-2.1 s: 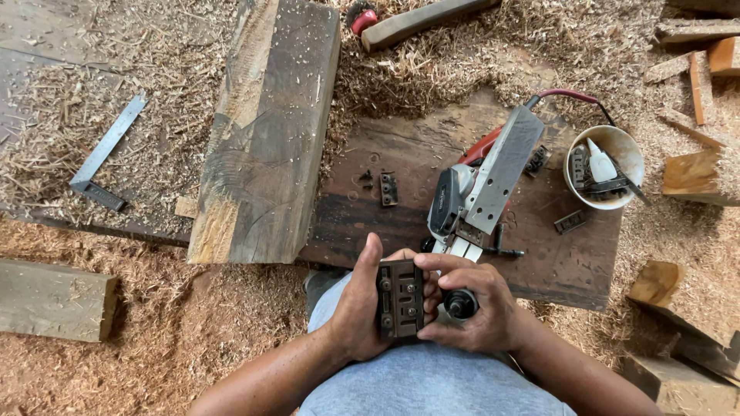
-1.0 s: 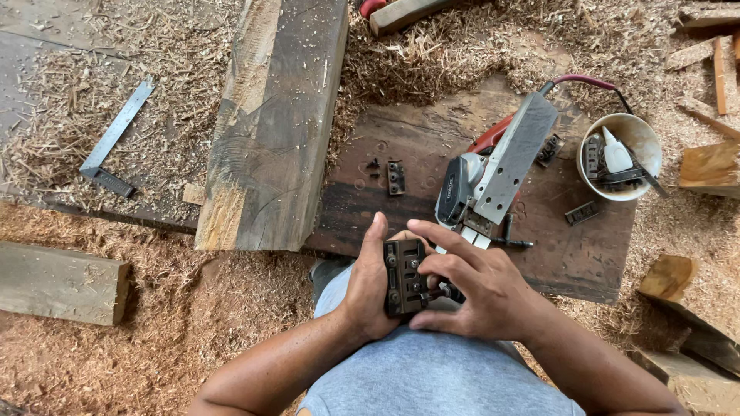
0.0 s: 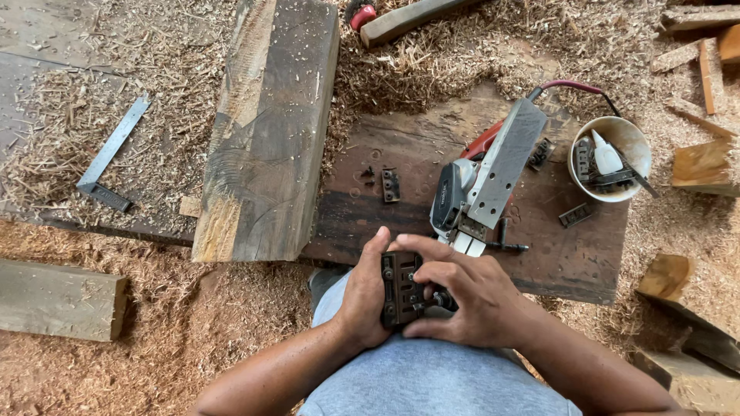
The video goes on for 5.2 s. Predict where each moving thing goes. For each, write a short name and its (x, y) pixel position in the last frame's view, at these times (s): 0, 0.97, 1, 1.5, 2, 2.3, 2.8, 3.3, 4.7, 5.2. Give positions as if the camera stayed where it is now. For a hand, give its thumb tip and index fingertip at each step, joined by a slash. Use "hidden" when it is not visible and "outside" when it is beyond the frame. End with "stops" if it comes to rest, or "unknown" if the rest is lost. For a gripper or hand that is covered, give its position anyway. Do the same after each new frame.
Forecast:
drill chuck with screwdriver bit: (444, 298) (456, 301) (456, 301) (456, 302) (457, 305) (457, 305) (459, 300) (461, 301) (455, 287) (455, 285)
left hand: (379, 230)/(415, 254) (372, 227)/(418, 257) (373, 227)/(418, 257) (396, 247)/(419, 260) (406, 264)/(418, 261) (407, 264)/(419, 260) (408, 263)/(421, 261) (409, 265)/(423, 264) (395, 250)/(407, 254) (358, 229)/(412, 265)
right hand: (408, 339)/(424, 276) (419, 331)/(439, 280) (419, 331)/(438, 280) (422, 325)/(437, 280) (421, 326)/(438, 283) (422, 327)/(440, 285) (425, 325)/(439, 274) (428, 331)/(443, 276) (442, 310)/(437, 263) (444, 309)/(436, 261)

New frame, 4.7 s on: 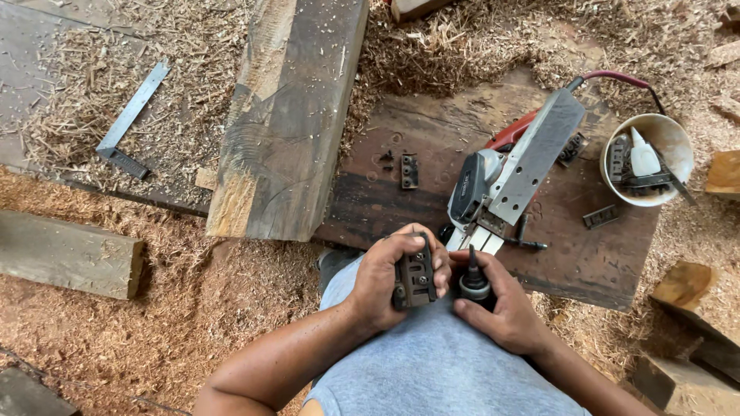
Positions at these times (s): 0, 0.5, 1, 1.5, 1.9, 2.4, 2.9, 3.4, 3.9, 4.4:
planer blade setting gauge with blade: (415, 272) (417, 279) (421, 284) (418, 281) (420, 285) (431, 300) (431, 304) (433, 285) (423, 264) (425, 266)
drill chuck with screwdriver bit: (474, 283) (474, 281) (475, 284) (487, 302) (482, 301) hidden hidden hidden (477, 301) hidden
left hand: (417, 241)/(429, 245) (382, 216)/(434, 258) (396, 225)/(438, 265) (398, 217)/(434, 256) (404, 222)/(437, 261) (430, 244)/(452, 287) (434, 251)/(453, 296) (431, 235)/(453, 273) (408, 218)/(435, 242) (411, 219)/(434, 244)
right hand: (458, 306)/(457, 257) (459, 305)/(456, 255) (461, 307)/(458, 256) (470, 323)/(460, 277) (459, 323)/(448, 297) (463, 331)/(452, 306) (461, 331)/(453, 310) (466, 312)/(455, 291) (461, 307)/(457, 282) (464, 306)/(452, 284)

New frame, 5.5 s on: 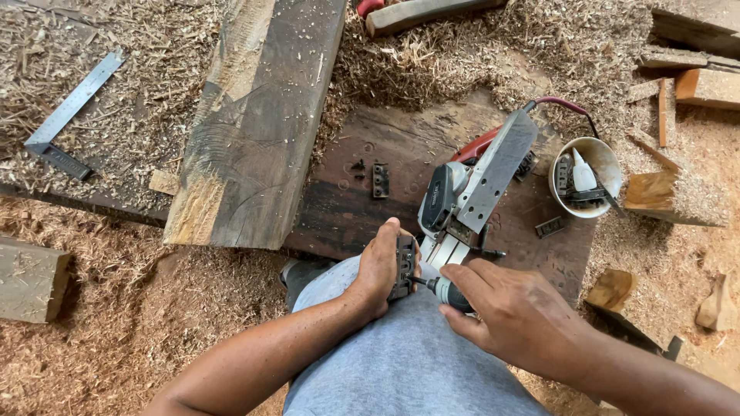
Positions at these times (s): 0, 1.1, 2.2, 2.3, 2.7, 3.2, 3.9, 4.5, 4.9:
planer blade setting gauge with blade: (404, 267) (413, 264) (408, 264) (408, 265) (411, 266) (416, 264) (424, 269) (422, 266) (362, 255)
drill chuck with screwdriver bit: (449, 291) (457, 298) (473, 277) (474, 278) (477, 279) (478, 281) (483, 289) (482, 291) (547, 273)
left hand: (392, 219)/(411, 242) (402, 227)/(420, 258) (397, 218)/(416, 242) (398, 219)/(416, 241) (400, 220)/(421, 250) (406, 227)/(418, 255) (416, 239)/(419, 264) (417, 234)/(422, 255) (352, 215)/(368, 234)
right hand: (450, 314)/(447, 271) (433, 304)/(438, 287) (447, 295)/(446, 263) (447, 295)/(446, 263) (447, 295)/(444, 259) (437, 289)/(438, 250) (445, 293)/(440, 278) (447, 300)/(442, 283) (513, 272)/(526, 258)

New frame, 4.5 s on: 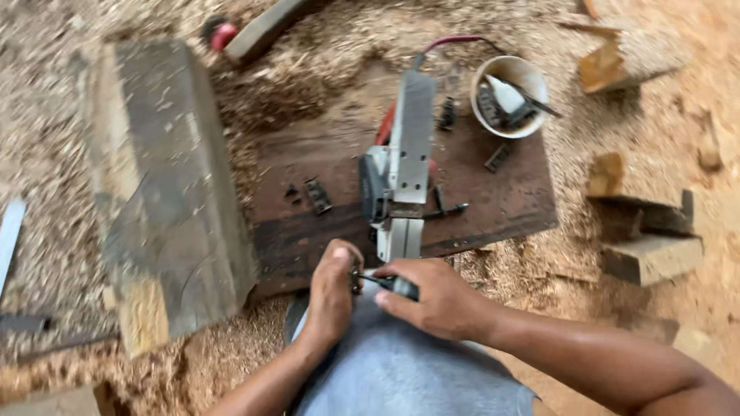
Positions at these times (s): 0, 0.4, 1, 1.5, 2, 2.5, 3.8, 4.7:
planer blade setting gauge with blade: (354, 278) (320, 280) (350, 222) stops
drill chuck with screwdriver bit: (400, 287) (496, 213) (524, 191) (498, 195) stops
planer blade with slotted plate: (497, 157) (497, 157) (497, 157) (503, 169) (506, 165) (450, 220) (459, 225) (402, 224)
left hand: (339, 250)/(358, 263) (295, 249)/(320, 256) (357, 210)/(344, 204) (358, 223)/(343, 222) (370, 223)/(356, 213) (402, 209)/(382, 194) (405, 207)/(383, 192) (406, 212)/(387, 197)
right hand: (385, 302)/(383, 282) (473, 222)/(483, 201) (504, 184)/(517, 167) (517, 176)/(538, 158) (541, 163)/(527, 153) (488, 223)/(466, 205) (503, 189)/(467, 211) (450, 222)/(441, 213)

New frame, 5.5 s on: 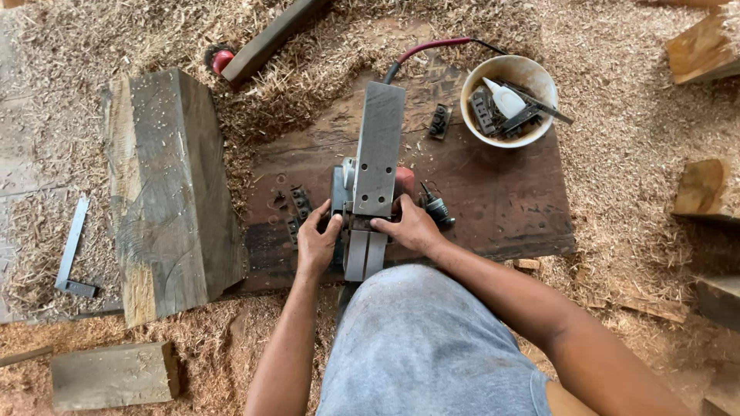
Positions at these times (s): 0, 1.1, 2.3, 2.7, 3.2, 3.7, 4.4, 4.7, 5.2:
dark curved blade clamp plate: (439, 121) (439, 121) (439, 121) (439, 121) (439, 121) (439, 121) (431, 124) (390, 216) (347, 235)
small dark bolts: (439, 120) (439, 120) (439, 120) (446, 116) (456, 107) (467, 97) hidden hidden hidden
left hand: (338, 216)/(329, 201) (331, 216)/(328, 201) (335, 215)/(332, 199) (331, 216)/(328, 200) (333, 216)/(331, 201) (330, 215)/(328, 201) (330, 218)/(327, 202) (333, 217)/(329, 194) (346, 234)/(343, 217)
right hand: (373, 224)/(395, 210) (368, 220)/(382, 222) (548, 182)/(574, 176) (451, 129)/(446, 107) (457, 127)/(447, 107) (466, 89)/(462, 91) (453, 128)/(460, 126) (420, 212)/(422, 214) (371, 258)/(378, 258)

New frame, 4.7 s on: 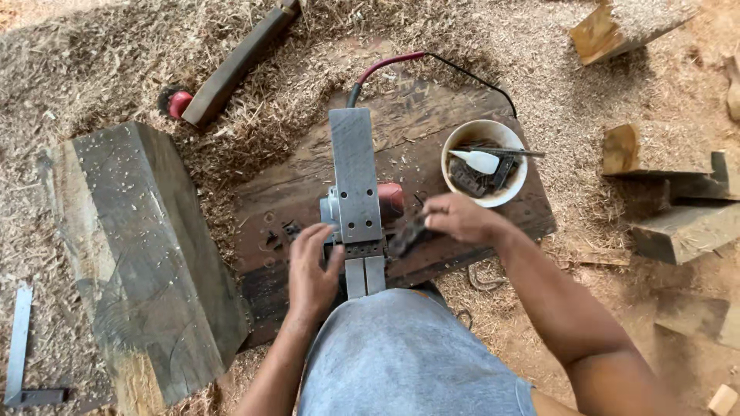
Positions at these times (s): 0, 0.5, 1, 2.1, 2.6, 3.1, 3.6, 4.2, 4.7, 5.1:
dark curved blade clamp plate: (408, 235) (371, 260) (371, 261) (370, 243) hidden hidden hidden (361, 244) stops
left hand: (345, 247)/(335, 224) (360, 261)/(351, 244) (355, 272)/(346, 272) (352, 242)/(345, 243) (342, 230)/(375, 233) (357, 239)/(380, 239) (364, 237)/(371, 246) (330, 237)/(321, 233) (337, 238)/(326, 230) (338, 237)/(327, 229)
right hand: (427, 222)/(426, 223) (388, 278)/(392, 276) (390, 273)/(398, 269) (384, 241)/(396, 242) (387, 262)/(372, 252) (383, 260)/(348, 239) (377, 242)/(370, 232) (383, 247)/(385, 243) (384, 246)/(389, 246) (386, 254)/(384, 252)

